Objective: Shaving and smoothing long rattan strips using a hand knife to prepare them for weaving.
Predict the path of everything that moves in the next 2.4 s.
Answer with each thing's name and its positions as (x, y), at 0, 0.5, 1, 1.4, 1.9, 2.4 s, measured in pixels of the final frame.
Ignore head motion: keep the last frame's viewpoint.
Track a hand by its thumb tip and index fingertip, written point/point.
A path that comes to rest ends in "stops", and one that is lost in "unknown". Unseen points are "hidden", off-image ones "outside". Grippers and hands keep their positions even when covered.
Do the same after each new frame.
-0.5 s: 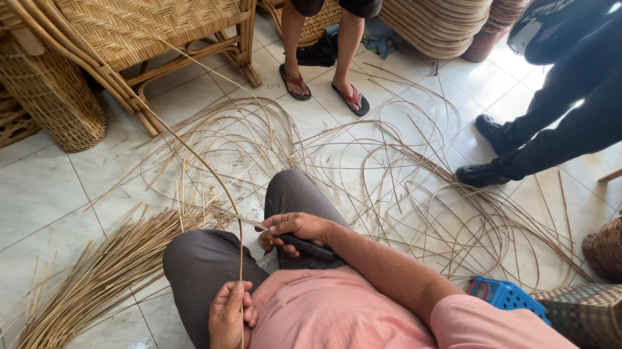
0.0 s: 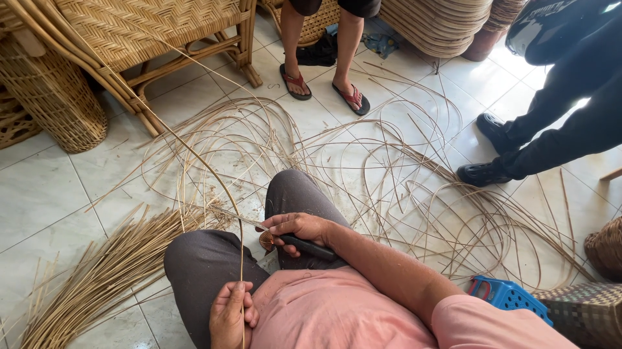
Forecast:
long rattan strip: (222, 184) (222, 185) (221, 185) (214, 198) (229, 215) (238, 208)
black-handled knife: (290, 239) (290, 240) (289, 240) (286, 246) (280, 261) (285, 232)
right hand: (273, 231)/(261, 228) (273, 232)/(261, 231) (272, 232)/(260, 229) (268, 239)/(254, 239) (253, 255)/(240, 256) (261, 225)/(245, 221)

